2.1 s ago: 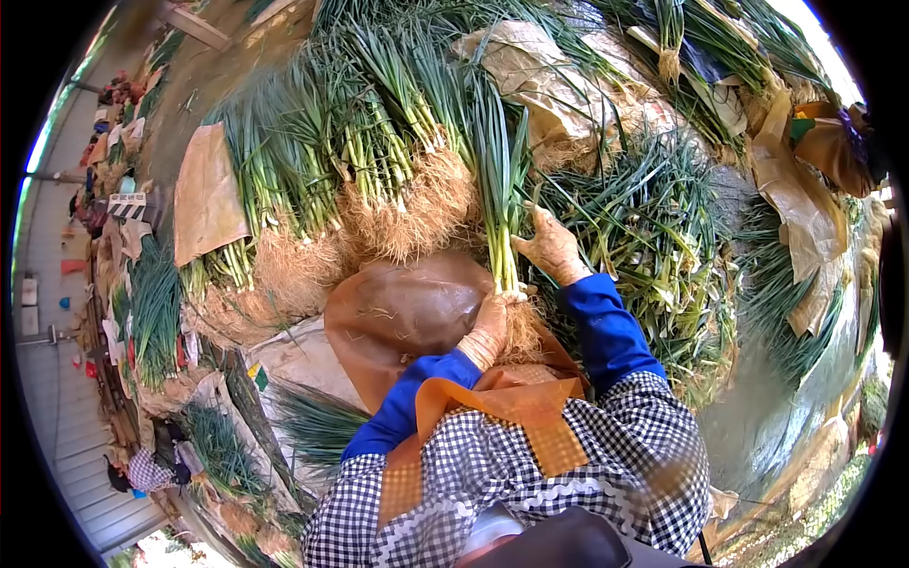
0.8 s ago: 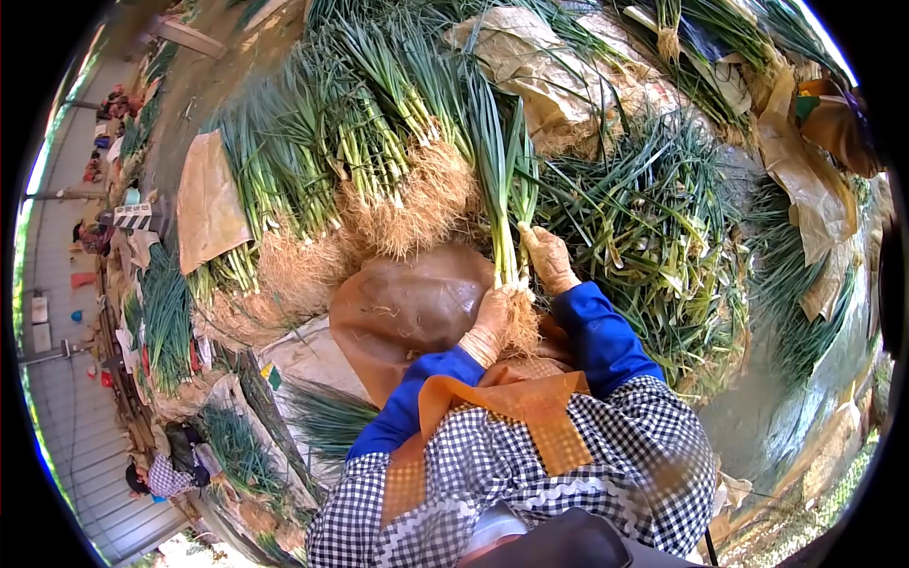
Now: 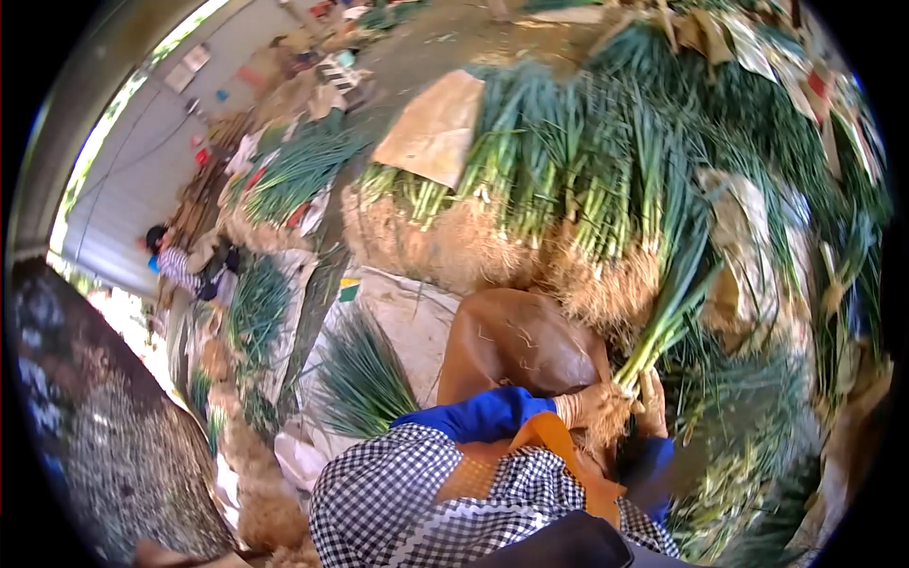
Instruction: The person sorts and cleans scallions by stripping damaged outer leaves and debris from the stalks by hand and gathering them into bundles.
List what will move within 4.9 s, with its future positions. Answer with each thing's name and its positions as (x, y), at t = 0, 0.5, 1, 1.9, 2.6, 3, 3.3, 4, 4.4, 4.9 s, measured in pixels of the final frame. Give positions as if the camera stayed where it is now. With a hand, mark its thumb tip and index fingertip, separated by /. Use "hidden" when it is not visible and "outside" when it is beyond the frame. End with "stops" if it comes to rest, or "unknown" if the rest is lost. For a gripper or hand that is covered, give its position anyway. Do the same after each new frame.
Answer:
bunch of scallions with roots: (662, 319) (664, 326) (672, 323) (540, 235) (563, 266) (560, 260) (564, 273) (561, 266) (560, 267) (545, 224)
single scallion: hidden hidden hidden (666, 256) (659, 263) (678, 303) (655, 288) (660, 280) (656, 285) (597, 213)
left hand: (631, 387)/(634, 392) (625, 391)/(629, 390) (631, 370)/(653, 372) (590, 320)/(605, 313) (620, 376)/(621, 366) (616, 367)/(622, 360) (617, 390)/(623, 384) (608, 370)/(614, 370) (607, 361)/(615, 359) (560, 313)/(585, 301)
right hand: (648, 373)/(641, 363) (644, 437)/(640, 457) (657, 372)/(645, 361) (651, 297)/(644, 298) (623, 309)/(635, 316) (699, 372)/(685, 386) (646, 349)/(630, 360) (650, 299)/(636, 303) (654, 414)/(662, 423) (645, 238)/(648, 236)

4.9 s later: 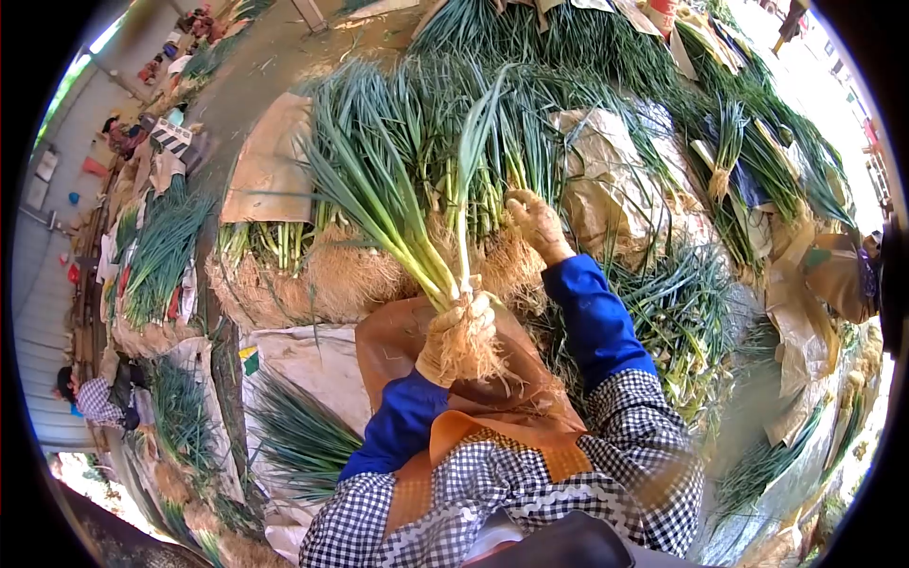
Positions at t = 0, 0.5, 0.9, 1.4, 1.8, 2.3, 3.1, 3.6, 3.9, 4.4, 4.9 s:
bunch of scallions with roots: (411, 230) (436, 253) (443, 262) (449, 257) (448, 263) (455, 257) (459, 259) (432, 252) (447, 250) (474, 248) (473, 252)
single scallion: (462, 199) (481, 233) hidden hidden hidden hidden hidden hidden hidden hidden hidden
left hand: (461, 314)/(480, 291) (512, 329)/(522, 312) (534, 339)/(533, 326) (523, 332)/(529, 321) (530, 335)/(530, 326) (510, 331)/(525, 320) (498, 333)/(520, 326) (477, 327)/(494, 314) (496, 323)/(511, 306) (523, 312)/(529, 301) (517, 312)/(520, 305)
right hand: (516, 202)/(518, 198) (542, 281)/(538, 287) (521, 275)/(543, 272) (602, 321)/(616, 327) (531, 256)/(539, 266) (590, 314)/(597, 315) (533, 289)/(515, 304) (544, 216)/(550, 218) (535, 220)/(536, 217) (543, 299)/(542, 294) (646, 329)/(651, 335)

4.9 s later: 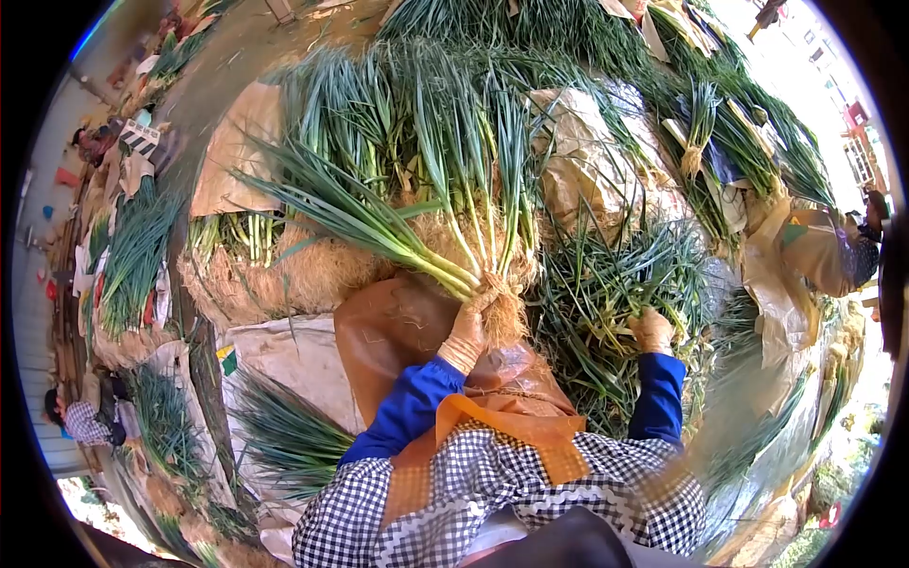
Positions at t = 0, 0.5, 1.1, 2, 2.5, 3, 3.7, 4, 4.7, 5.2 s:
left hand: (496, 289)/(498, 281) (501, 311)/(511, 301) (492, 315)/(508, 305) (485, 309)/(497, 296) (471, 307)/(490, 295) (476, 316)/(490, 294) (492, 298)/(512, 293) (489, 305)/(511, 300) (488, 307)/(507, 305) (503, 309)/(515, 305)
right hand: (626, 301)/(631, 308) (526, 230)/(505, 228) (534, 229)/(519, 232) (520, 217)/(494, 221) (523, 334)/(530, 329) (530, 222)/(538, 222) (577, 304)/(587, 310) (515, 237)/(503, 234) (513, 238)/(507, 234) (513, 236)/(514, 235)

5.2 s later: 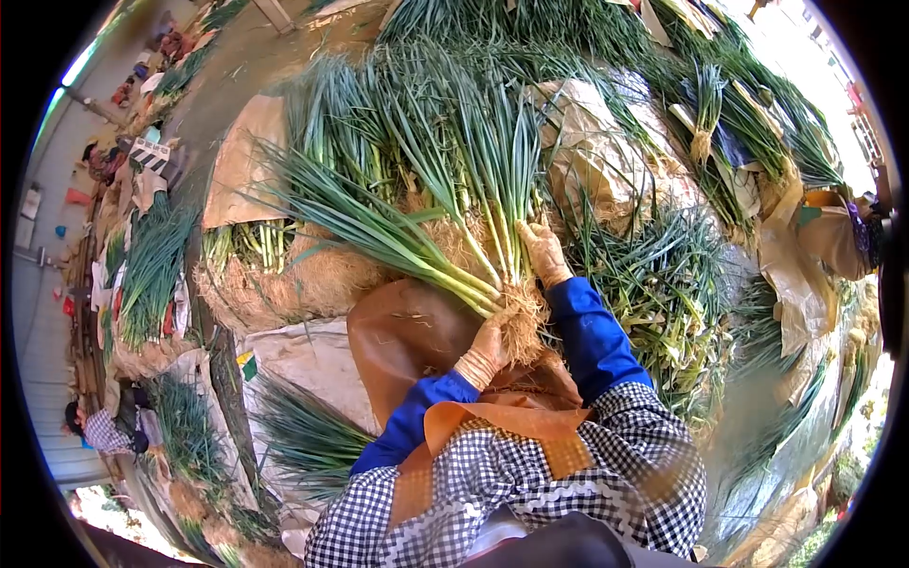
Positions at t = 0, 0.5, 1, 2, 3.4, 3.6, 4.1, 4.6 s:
bunch of scallions with roots: (459, 239) (454, 228) (454, 220) (452, 232) (374, 195) (327, 201) (104, 339) (161, 474)
loose green scallion leaf: hidden hidden hidden hidden (439, 238) (395, 246) (296, 255) (364, 238)
left hand: (512, 305)/(524, 300) (484, 296)/(502, 293) (484, 294)/(497, 296) (485, 289)/(503, 286) (250, 252)/(274, 225) (193, 261)/(208, 230) unknown
right hand: (519, 231)/(521, 230) (598, 316)/(608, 321) (519, 297)/(514, 293) (522, 285)/(513, 277) (444, 260)/(448, 290) (513, 287)/(515, 279) (343, 234)/(337, 214) (422, 233)/(415, 221)

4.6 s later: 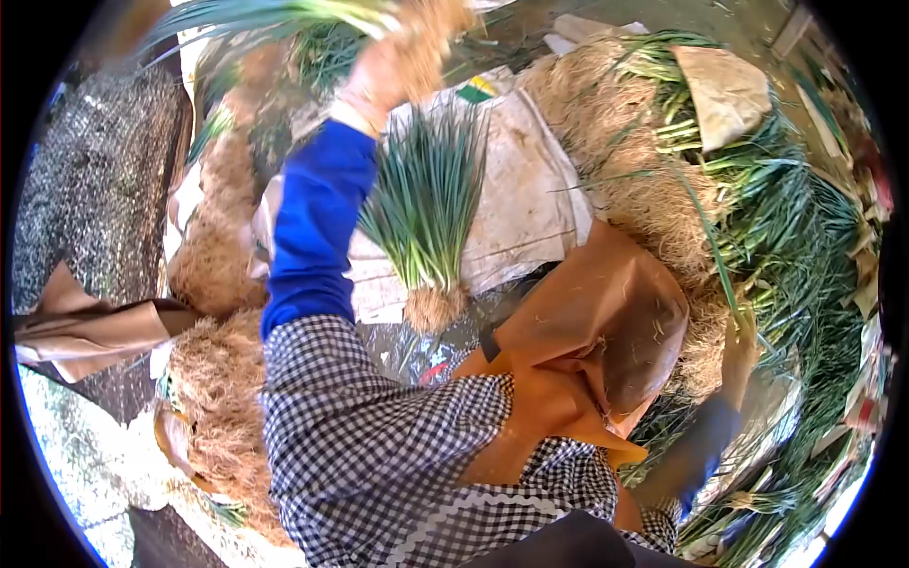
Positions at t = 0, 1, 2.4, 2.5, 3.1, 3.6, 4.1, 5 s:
bunch of scallions with roots: (327, 14) (440, 202) hidden hidden hidden hidden hidden hidden
small bunch of scallions: hidden hidden (763, 335) (763, 335) (762, 336) (753, 346) (747, 333) (746, 326)
loose green scallion leaf: (714, 253) (711, 230) hidden hidden hidden hidden hidden hidden
left hand: (412, 41)/(433, 40) (500, 247)/(494, 231) (696, 376)/(697, 364) (693, 370)/(693, 365) (697, 354)/(699, 356) (694, 372)/(695, 365) (691, 362)/(697, 354) (689, 350)/(694, 354)
right hand: (730, 321)/(737, 310) (735, 304)/(740, 303) (753, 358)/(743, 348) (748, 356)/(742, 354) (718, 360)/(716, 369) (714, 379)/(709, 372) (673, 469)/(668, 476) (710, 422)/(702, 421)

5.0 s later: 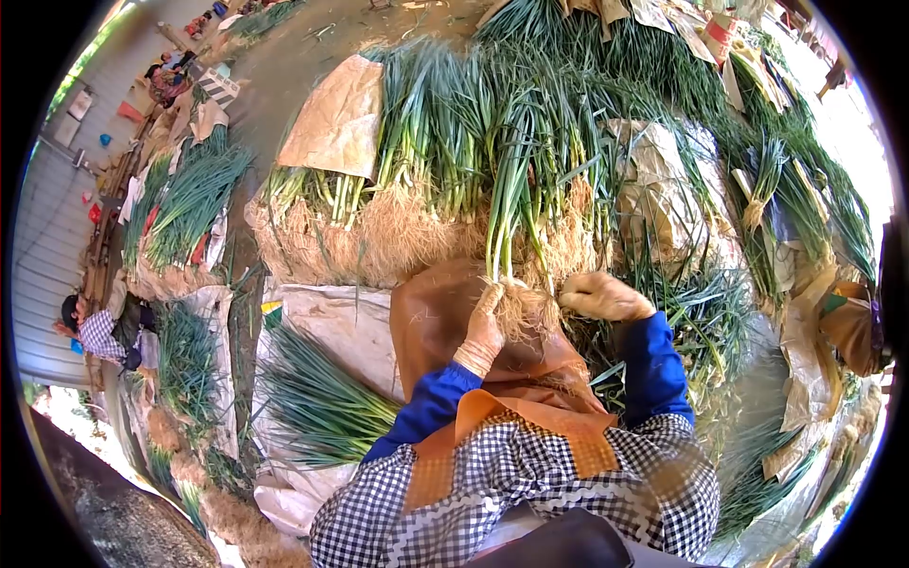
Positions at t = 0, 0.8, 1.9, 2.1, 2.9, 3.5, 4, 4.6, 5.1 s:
small bunch of scallions: (503, 220) (487, 216) (463, 219) (475, 217) (483, 215) (509, 239) (504, 234) (497, 239) (484, 227)
left hand: (502, 288)/(511, 282) (475, 286)/(483, 278) (458, 289)/(465, 277) (469, 294)/(478, 283) (472, 293)/(486, 290) (533, 322)/(539, 316) (516, 311)/(523, 308) (521, 314)/(525, 310) (482, 303)/(500, 298)
right hand: (569, 296)/(570, 301) (565, 349)/(568, 349) (558, 230)/(573, 242) (493, 250)/(516, 255) (561, 269)/(577, 272) (532, 249)/(532, 259) (535, 251)/(545, 259) (524, 268)/(517, 273) (622, 310)/(635, 321)

